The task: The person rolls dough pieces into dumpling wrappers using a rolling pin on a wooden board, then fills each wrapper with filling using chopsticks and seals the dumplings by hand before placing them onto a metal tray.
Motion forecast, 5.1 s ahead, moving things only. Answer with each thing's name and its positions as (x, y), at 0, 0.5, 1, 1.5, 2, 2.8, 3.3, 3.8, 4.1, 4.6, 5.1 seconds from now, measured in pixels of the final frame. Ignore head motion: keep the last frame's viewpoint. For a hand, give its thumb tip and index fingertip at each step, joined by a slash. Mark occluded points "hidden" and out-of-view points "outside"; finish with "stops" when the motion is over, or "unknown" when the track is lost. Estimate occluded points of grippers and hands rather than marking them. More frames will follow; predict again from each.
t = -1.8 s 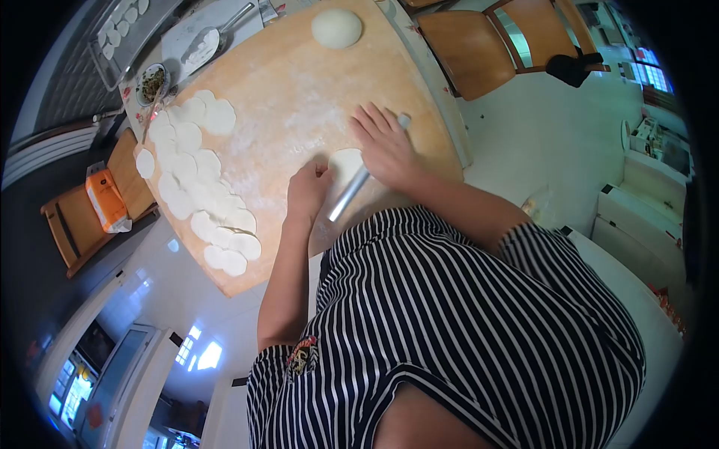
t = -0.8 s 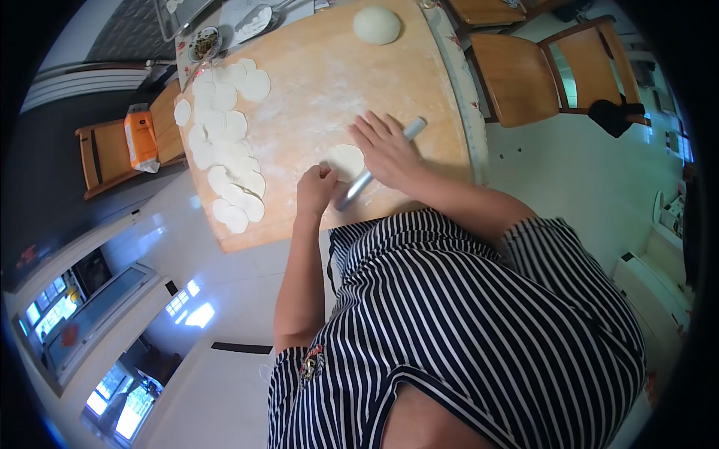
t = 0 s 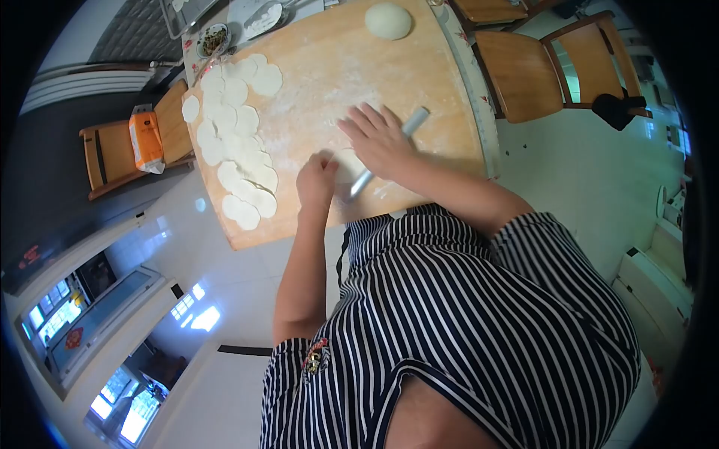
silver rolling pin: (388, 154) (385, 159) (385, 161) (387, 166) (388, 109) (409, 61) stops
round white dumpling wrapper: (347, 167) (341, 177) (337, 185) (333, 192) (249, 210) (180, 294) (169, 284) (145, 222) (128, 205) (116, 159) (126, 92)
left hand: (335, 164)/(326, 166) (329, 165)/(321, 167) (322, 176)/(317, 180) (325, 185)/(314, 189) (239, 222)/(235, 212) (169, 296)/(168, 284) (157, 285)/(160, 275) (141, 221)/(147, 209) (126, 206)/(131, 193) (113, 159)/(120, 146) (123, 89)/(133, 79)
right hand: (360, 141)/(346, 119) (354, 154)/(340, 132) (350, 169)/(340, 142) (354, 190)/(341, 164) (374, 120)/(372, 107) (306, 179)/(312, 137) (349, 91)/(362, 82) (296, 166)/(307, 160) (280, 182)/(298, 172) (274, 180)/(296, 163) (194, 68)/(219, 59)

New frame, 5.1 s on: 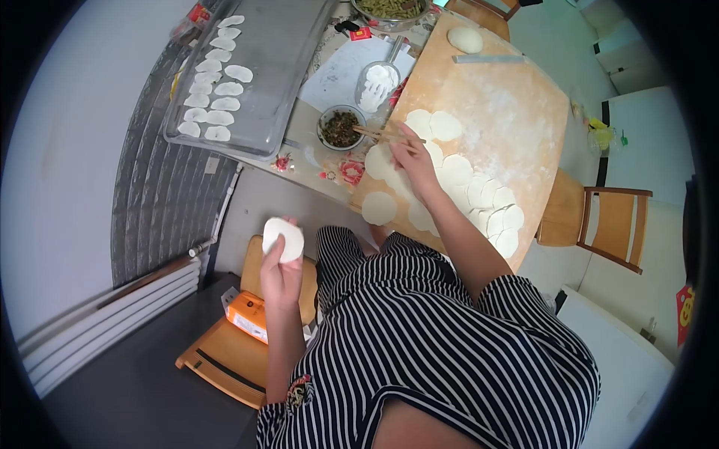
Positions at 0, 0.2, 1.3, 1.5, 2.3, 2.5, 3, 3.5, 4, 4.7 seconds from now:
round white dumpling wrapper: (283, 240) (276, 190) (260, 114) (270, 111) (319, 109) (320, 112) (318, 110) (313, 109) (300, 105) (322, 107)
pair of wooden chopsticks: (384, 135) (375, 128) (381, 135) (384, 136) (369, 125) (370, 127) (371, 122) (372, 126) (382, 128) (387, 130)
left hand: (279, 237)/(277, 221) (272, 185)/(280, 171) (255, 107)/(268, 102) (266, 102)/(279, 99) (303, 85)/(336, 98) (301, 90)/(331, 98) (304, 92)/(325, 94) (298, 92)/(317, 91) (282, 86)/(305, 89) (301, 81)/(338, 96)
right hand: (391, 145)/(397, 129) (365, 122)/(363, 121) (390, 124)/(383, 129) (397, 128)/(386, 131) (396, 121)/(379, 123) (399, 123)/(381, 126) (399, 119)/(382, 121) (401, 125)/(383, 127) (387, 123)/(383, 127) (316, 135)/(310, 115)

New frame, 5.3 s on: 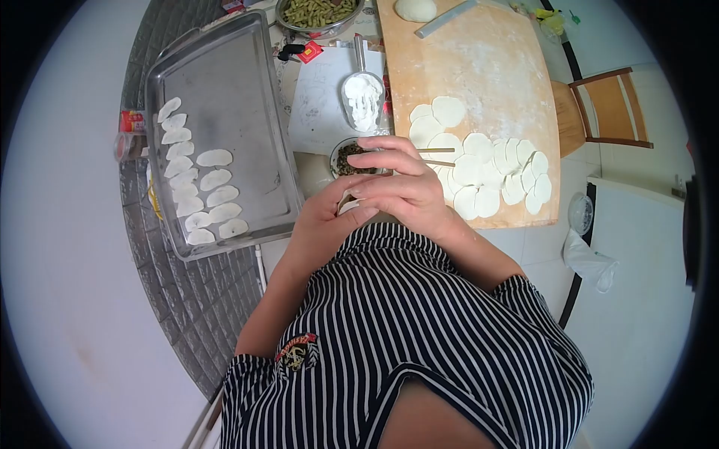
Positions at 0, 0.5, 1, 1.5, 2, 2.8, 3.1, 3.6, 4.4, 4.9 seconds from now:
round white dumpling wrapper: (353, 203) (351, 221) (364, 198) (369, 202) (369, 212) (352, 181) (359, 178) (351, 177) (267, 179) (234, 181)
left hand: (371, 208)/(370, 177) (375, 234)/(374, 189) (349, 184)/(374, 175) (362, 187)/(368, 188) (355, 184)/(365, 206) (329, 160)/(357, 156) (372, 178)/(361, 127) (350, 181)/(345, 163) (246, 173)/(261, 167) (229, 175)/(240, 167)
right hand: (366, 200)/(357, 190) (371, 219)/(371, 206) (362, 204)/(331, 159) (371, 181)/(337, 164) (365, 194)/(333, 167) (379, 179)/(363, 135) (361, 195)/(350, 164) (360, 187)/(351, 166) (280, 174)/(282, 172) (234, 183)/(242, 181)

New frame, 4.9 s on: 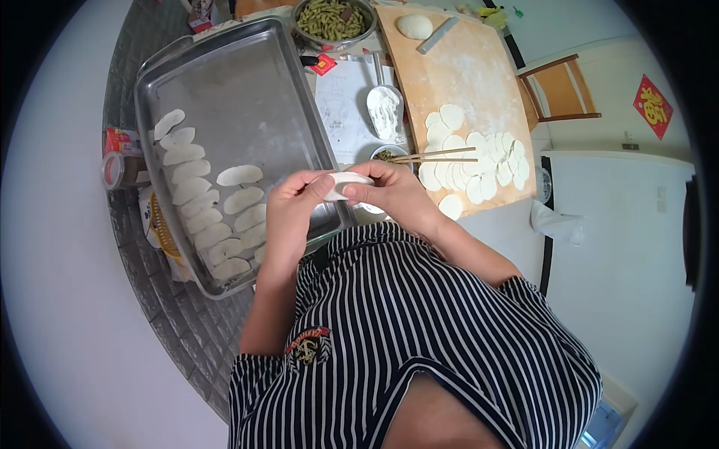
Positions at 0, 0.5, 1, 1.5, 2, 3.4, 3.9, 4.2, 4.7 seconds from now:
round white dumpling wrapper: (344, 185) (339, 200) (344, 214) (336, 190) (310, 178) (263, 149) stops
round white dumpling wrapper: (451, 207) (451, 207) (451, 207) (451, 207) (451, 207) (451, 196) (384, 184) (350, 195) (345, 195)
left hand: (329, 180)/(331, 173) (320, 200)/(317, 182) (336, 209)/(338, 196) (323, 192)/(328, 177) (300, 183)/(305, 176) (415, 194)/(420, 175) (392, 181)/(391, 177) (352, 189)/(352, 182) (346, 190)/(345, 182)
right hand: (345, 187)/(343, 185) (355, 199)/(346, 185) (357, 213)/(347, 206) (351, 193)/(348, 185) (342, 188)/(340, 182) (456, 203)/(461, 201) (451, 162)/(451, 147) (439, 150)/(431, 155) (438, 160)/(427, 161)

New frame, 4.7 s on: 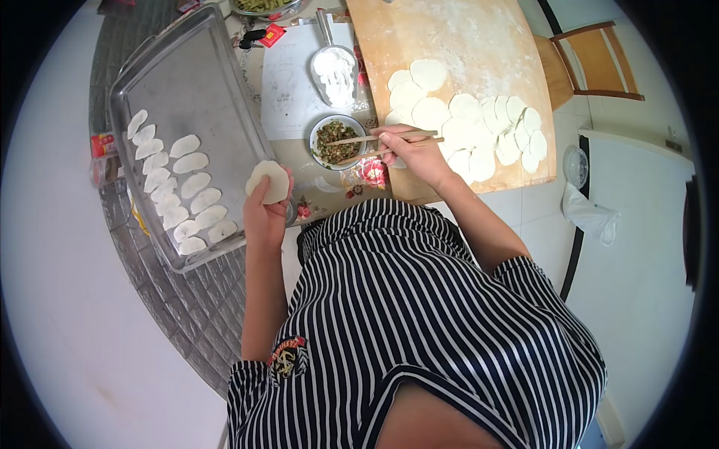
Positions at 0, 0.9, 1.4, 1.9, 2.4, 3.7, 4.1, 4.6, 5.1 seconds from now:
round white dumpling wrapper: (267, 182) (273, 187) (279, 179) (323, 158) (321, 158) (306, 168) (333, 162) (353, 178) (359, 192)
pair of wooden chopsticks: (385, 144) (382, 140) (392, 134) (394, 137) (396, 138) (394, 131) stops
left hand: (263, 178)/(270, 166) (265, 182)/(273, 171) (268, 177)/(275, 165) (301, 152)/(322, 136) (299, 152)/(318, 136) (283, 164)/(299, 148) (336, 162)/(330, 135) (306, 158)/(340, 139) (369, 199)/(358, 161)
right hand: (382, 134)/(373, 135) (382, 128)/(373, 132) (400, 116)/(386, 124) (403, 117)/(386, 126) (410, 116)/(392, 125) (392, 123)/(385, 126) (360, 185)/(356, 173) (361, 200)/(352, 198) (358, 204)/(349, 190)

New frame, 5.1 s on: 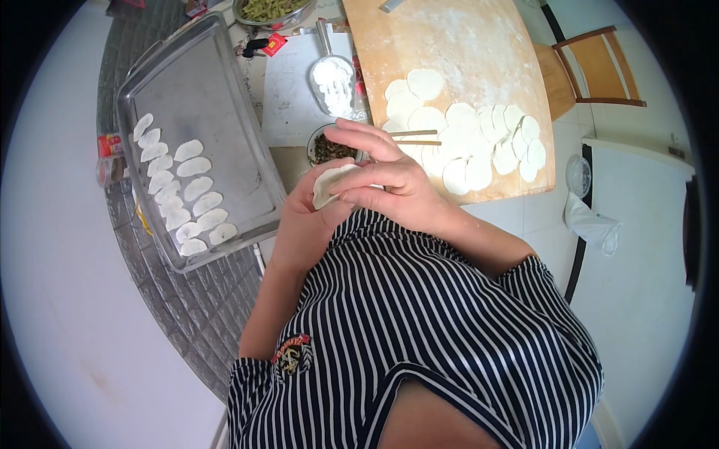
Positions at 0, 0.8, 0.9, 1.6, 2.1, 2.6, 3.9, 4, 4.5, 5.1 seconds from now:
round white dumpling wrapper: (337, 184) (336, 228) (348, 212) (359, 199) (351, 216) (330, 224) (247, 201) (249, 202) (245, 195) (256, 183)
left hand: (357, 199)/(348, 162) (358, 242)/(363, 183) (326, 216)/(365, 184) (316, 176)/(354, 173) (332, 187)/(348, 201) (309, 196)/(326, 206) (240, 199)/(244, 181) (235, 201)/(238, 184) (237, 191)/(242, 171) (241, 186)/(249, 174)
right hand: (345, 203)/(337, 189) (360, 241)/(352, 209) (364, 274)/(331, 182) (348, 182)/(306, 161) (342, 193)/(298, 176) (321, 204)/(281, 178) (251, 204)/(250, 192) (254, 204)/(253, 191) (253, 193)/(254, 186) (252, 188)/(256, 177)

